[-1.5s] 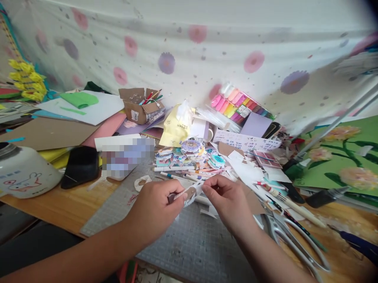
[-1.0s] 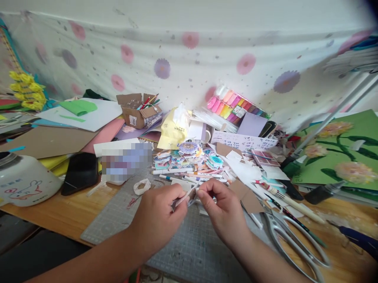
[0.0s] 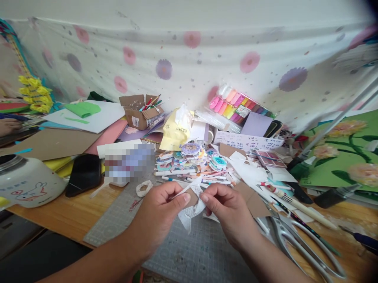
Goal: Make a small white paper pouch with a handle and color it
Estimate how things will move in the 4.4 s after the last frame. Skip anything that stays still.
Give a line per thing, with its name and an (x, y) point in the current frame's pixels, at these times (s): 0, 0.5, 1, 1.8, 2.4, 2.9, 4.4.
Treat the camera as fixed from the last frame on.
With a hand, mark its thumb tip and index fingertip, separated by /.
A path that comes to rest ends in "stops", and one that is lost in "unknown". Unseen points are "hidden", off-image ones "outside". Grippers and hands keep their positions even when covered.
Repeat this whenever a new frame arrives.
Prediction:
cardboard disc wrapped in white paper: (191, 200) (192, 200) (194, 208) (182, 203) (188, 212) (191, 200) (174, 189)
left hand: (189, 192)/(183, 207) (191, 192)/(183, 205) (193, 201)/(185, 212) (183, 194)/(180, 204) (190, 203)/(185, 213) (194, 194)/(196, 192) (176, 188)/(165, 197)
right hand: (200, 194)/(205, 205) (205, 189)/(205, 205) (207, 194)/(207, 194) (212, 217)/(200, 209) (197, 202)/(199, 214) (203, 197)/(204, 207) unknown

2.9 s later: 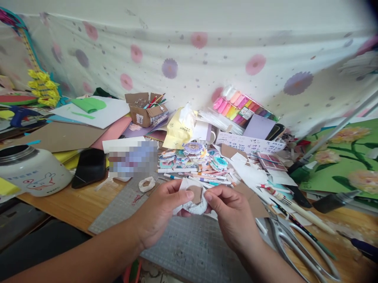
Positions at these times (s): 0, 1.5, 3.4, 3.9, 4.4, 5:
cardboard disc wrapped in white paper: (193, 197) (178, 185) hidden (171, 179) (173, 180) (176, 182)
blue hot glue gun: (367, 251) hidden (203, 195) (199, 198) (204, 204) (205, 198)
left hand: (196, 191)/(198, 190) (180, 184)/(169, 192) unknown

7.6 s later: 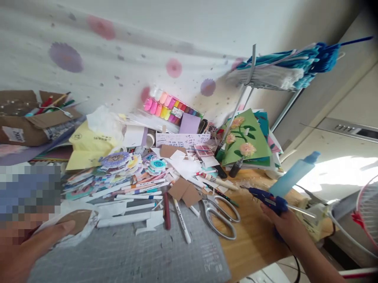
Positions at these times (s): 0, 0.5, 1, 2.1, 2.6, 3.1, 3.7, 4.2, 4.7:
cardboard disc wrapped in white paper: hidden hidden (68, 233) (67, 237) (67, 234) (64, 240) (71, 249) (73, 256) (82, 258)
blue hot glue gun: (270, 200) (272, 201) (253, 218) hidden hidden hidden hidden hidden hidden
right hand: (261, 204)/(262, 206) (255, 200)/(256, 198) unknown

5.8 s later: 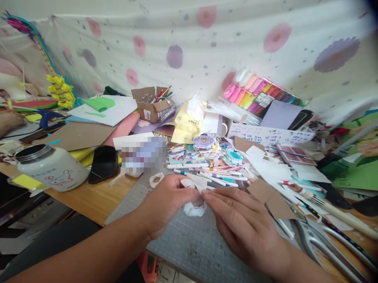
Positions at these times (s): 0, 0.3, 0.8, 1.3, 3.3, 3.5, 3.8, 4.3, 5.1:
cardboard disc wrapped in white paper: (194, 198) (197, 190) (197, 186) (207, 199) hidden (199, 198) (194, 190) (187, 182) (190, 185)
blue hot glue gun: hidden hidden hidden hidden outside hidden hidden hidden (244, 218)
left hand: (203, 196)/(201, 199) (203, 186)/(208, 186) (202, 180)/(205, 191) (219, 201)/(217, 205) unknown
right hand: (219, 214)/(205, 199) (222, 211)/(207, 188) (226, 199)/(213, 190) (213, 191)/(216, 194) outside unknown

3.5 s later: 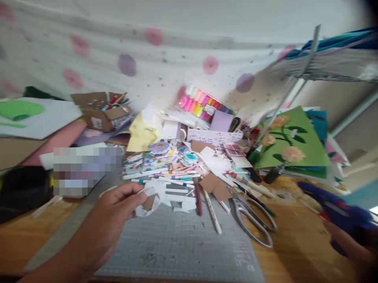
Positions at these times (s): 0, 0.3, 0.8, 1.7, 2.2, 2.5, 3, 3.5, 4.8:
cardboard disc wrapped in white paper: (148, 202) (141, 196) (137, 190) (140, 192) (141, 191) (139, 189) (137, 190) (135, 189) hidden
blue hot glue gun: hidden hidden hidden (168, 202) (171, 198) (169, 198) (170, 197) (170, 199) (316, 211)
left hand: (149, 192)/(147, 196) (139, 186)/(135, 199) (134, 183)/(131, 195) (141, 189)/(144, 197) (138, 188)/(140, 197) (134, 185)/(131, 198) (135, 184)/(130, 196) (132, 182)/(129, 194) unknown

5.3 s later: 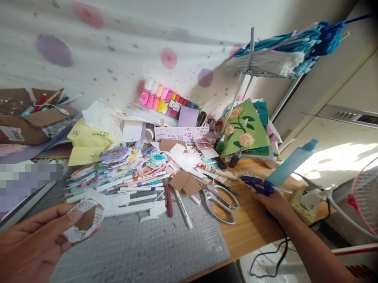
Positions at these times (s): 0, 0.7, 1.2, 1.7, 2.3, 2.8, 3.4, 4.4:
cardboard disc wrapped in white paper: hidden (73, 226) (84, 217) (86, 222) (82, 224) (81, 227) (84, 230) (86, 235)
blue hot glue gun: (258, 190) (236, 200) hidden hidden hidden hidden hidden hidden

